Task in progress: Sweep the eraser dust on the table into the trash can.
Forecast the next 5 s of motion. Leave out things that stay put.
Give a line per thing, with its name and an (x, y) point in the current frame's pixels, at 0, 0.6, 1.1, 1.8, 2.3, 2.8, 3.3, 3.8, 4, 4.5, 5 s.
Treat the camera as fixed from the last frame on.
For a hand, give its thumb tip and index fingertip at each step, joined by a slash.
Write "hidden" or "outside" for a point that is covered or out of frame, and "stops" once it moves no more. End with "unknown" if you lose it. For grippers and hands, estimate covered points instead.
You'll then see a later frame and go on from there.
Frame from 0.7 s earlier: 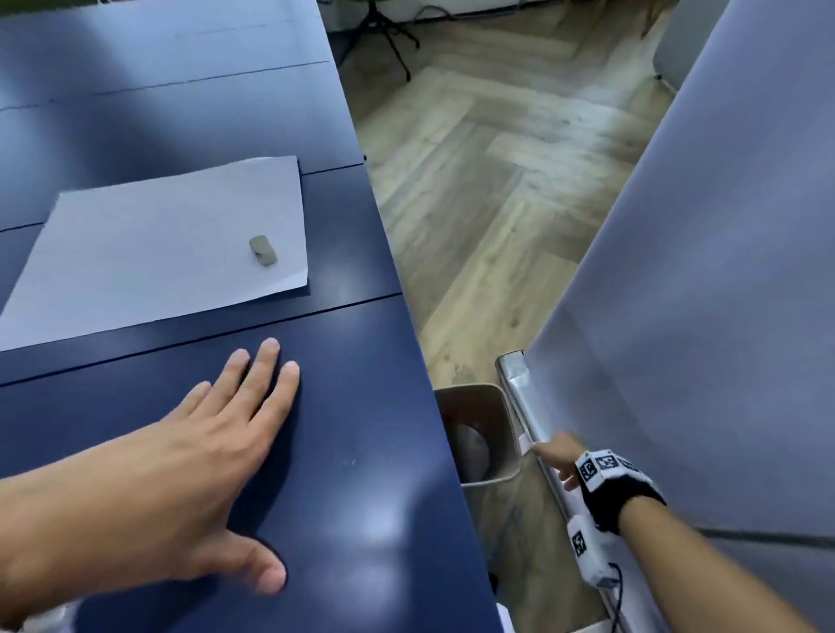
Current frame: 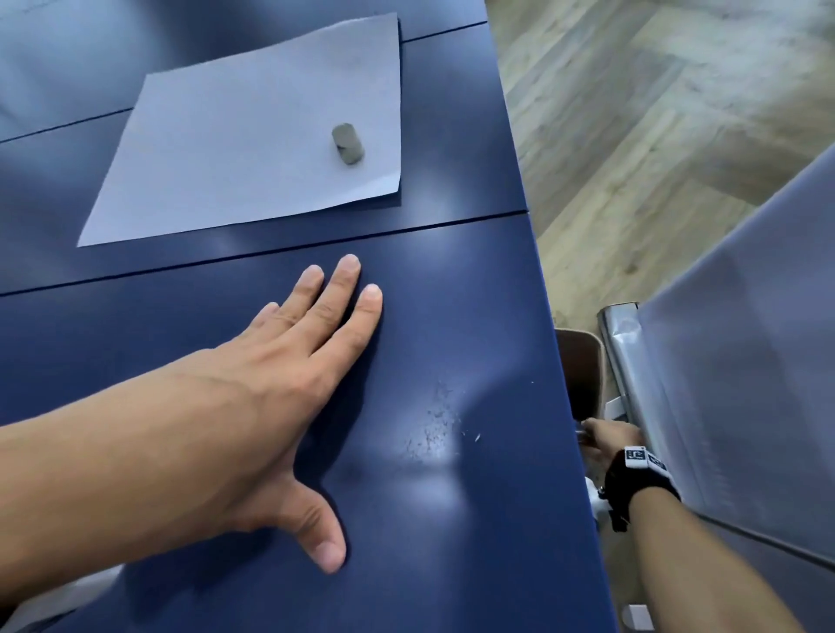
brown plastic trash can: (579, 378) (658, 375) (753, 511) (719, 487) (694, 513) (680, 517) (661, 419) (612, 338) (597, 312) (597, 445) (583, 454)
left hand: (369, 601)/(371, 280) (401, 489)/(354, 278) outside/(604, 358) outside/(694, 369) outside/(229, 392) (533, 379)/(410, 244) outside/(714, 451) outside/(661, 409) outside/(765, 372) (389, 500)/(351, 277) (382, 470)/(363, 277)
right hand: (579, 431)/(580, 436) (735, 439)/(771, 458) outside (746, 579)/outside (777, 631)/outside (754, 631)/outside (725, 612)/(778, 620) (677, 498)/(718, 544) (677, 479)/(684, 478) (653, 497)/(658, 485) (631, 510)/(641, 501)

